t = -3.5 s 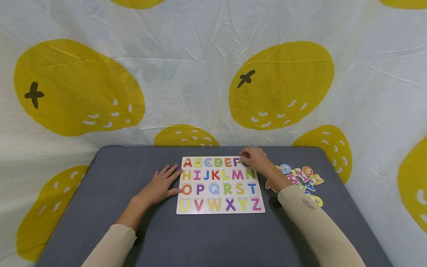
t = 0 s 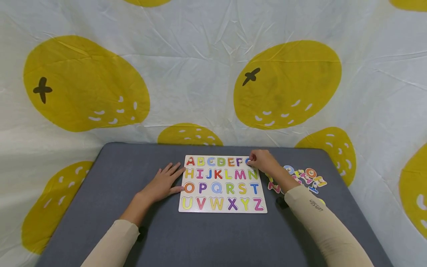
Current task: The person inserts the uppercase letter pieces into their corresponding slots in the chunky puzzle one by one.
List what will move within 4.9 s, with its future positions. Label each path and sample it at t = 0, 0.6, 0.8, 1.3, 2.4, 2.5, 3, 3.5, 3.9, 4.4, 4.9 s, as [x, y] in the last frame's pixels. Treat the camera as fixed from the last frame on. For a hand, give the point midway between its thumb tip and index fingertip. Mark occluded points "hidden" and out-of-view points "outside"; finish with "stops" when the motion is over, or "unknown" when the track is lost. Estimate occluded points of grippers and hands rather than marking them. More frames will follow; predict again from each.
yellow letter H piece: [320, 181] [320, 181] [320, 181] hidden [319, 182] [319, 182] [319, 181] [313, 178] [297, 175] [277, 176] [257, 175]
right hand: [254, 163] [255, 163] [261, 161] [287, 165] [324, 182] [324, 182] [325, 182] [318, 178] [302, 176] [283, 176] [262, 175]

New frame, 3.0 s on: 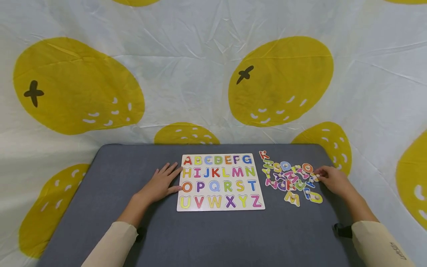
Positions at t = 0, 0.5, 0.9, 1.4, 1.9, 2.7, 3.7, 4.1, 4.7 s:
yellow letter H piece: [316, 177] [309, 173] [294, 172] [274, 173] [254, 172] [218, 173] [186, 173] stops
right hand: [322, 177] [315, 173] [299, 172] [279, 173] [259, 172] [223, 174] [190, 173] [189, 174] [199, 170]

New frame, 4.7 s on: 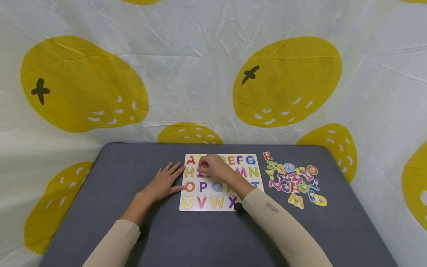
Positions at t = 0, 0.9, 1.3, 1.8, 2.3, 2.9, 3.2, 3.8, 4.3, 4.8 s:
pink letter I piece: [308, 175] [308, 175] [307, 175] [307, 175] [307, 175] [306, 170] [299, 168] [274, 167] [247, 167] [220, 171]
right hand: [202, 170] [250, 166] [277, 170] [306, 170] [311, 175] [312, 172] [305, 170] [278, 167] [251, 165] [222, 169]

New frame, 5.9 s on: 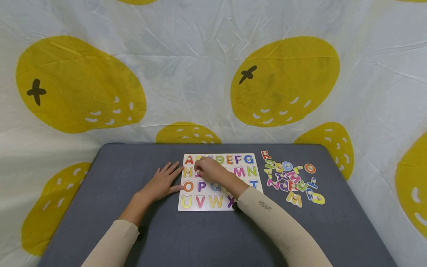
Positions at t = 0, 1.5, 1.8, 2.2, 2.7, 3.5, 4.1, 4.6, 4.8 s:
blue letter J piece: [310, 194] [310, 194] [310, 194] [310, 194] [310, 194] [309, 194] [309, 193] [295, 189] [286, 187]
right hand: [200, 173] [260, 162] [272, 163] [287, 165] [302, 171] [311, 193] [312, 193] [302, 190] [295, 188]

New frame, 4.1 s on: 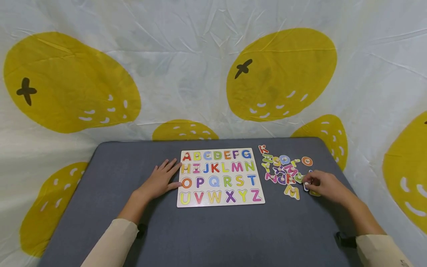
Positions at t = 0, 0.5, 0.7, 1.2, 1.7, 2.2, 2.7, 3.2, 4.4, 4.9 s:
blue letter J piece: [306, 186] [293, 183] [283, 181] [264, 174] [243, 173] [223, 170] [208, 170] stops
right hand: [309, 186] [300, 183] [293, 181] [270, 177] [246, 173] [227, 168] [212, 167] [209, 169] [231, 159] [255, 152]

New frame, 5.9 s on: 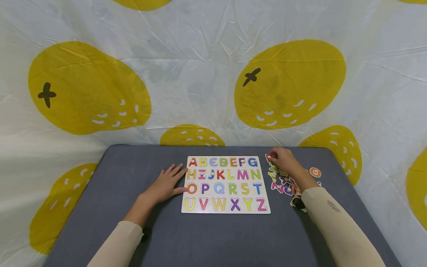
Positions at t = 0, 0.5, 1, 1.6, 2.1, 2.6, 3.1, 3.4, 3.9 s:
red letter K piece: [270, 158] [268, 156] [257, 160] [237, 168] [221, 174] stops
right hand: [273, 158] [272, 157] [262, 161] [240, 169] [225, 174] [221, 174] [221, 174] [223, 171] [238, 170]

